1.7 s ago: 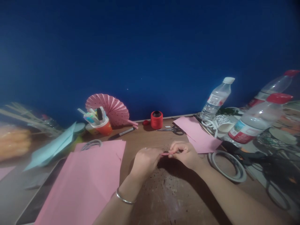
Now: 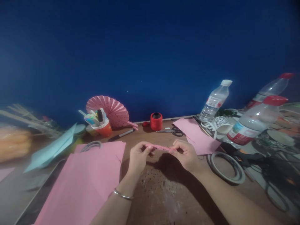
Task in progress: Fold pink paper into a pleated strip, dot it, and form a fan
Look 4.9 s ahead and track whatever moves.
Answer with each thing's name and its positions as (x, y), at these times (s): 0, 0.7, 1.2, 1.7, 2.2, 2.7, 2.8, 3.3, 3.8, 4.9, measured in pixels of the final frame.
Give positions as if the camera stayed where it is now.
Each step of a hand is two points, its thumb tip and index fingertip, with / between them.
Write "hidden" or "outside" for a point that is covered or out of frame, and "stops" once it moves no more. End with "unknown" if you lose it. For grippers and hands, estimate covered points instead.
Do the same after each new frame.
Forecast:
dotted pink pleated paper strip: (162, 148) (155, 143) (159, 145) (164, 149) (164, 151) (163, 152) (164, 153) (164, 156) (164, 162) (163, 162)
left hand: (153, 147)/(152, 146) (155, 147)/(153, 145) (158, 148)/(156, 144) (162, 155)/(160, 153) (162, 154)/(162, 156) (163, 156)/(164, 159) (163, 156)/(163, 159) (164, 155)/(162, 159) (164, 161)/(162, 164) (162, 166)/(154, 162)
right hand: (170, 151)/(174, 155) (165, 154)/(164, 150) (165, 150)/(163, 150) (167, 148)/(166, 149) (166, 150)/(166, 149) (166, 150)/(166, 151) (165, 150)/(165, 151) (166, 156)/(164, 150) (167, 163)/(168, 161) (167, 165)/(172, 163)

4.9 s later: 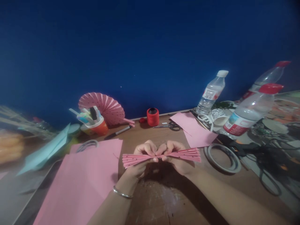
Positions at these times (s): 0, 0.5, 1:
right hand: (163, 160)/(169, 158) (159, 162)/(160, 162) (161, 167)/(167, 165)

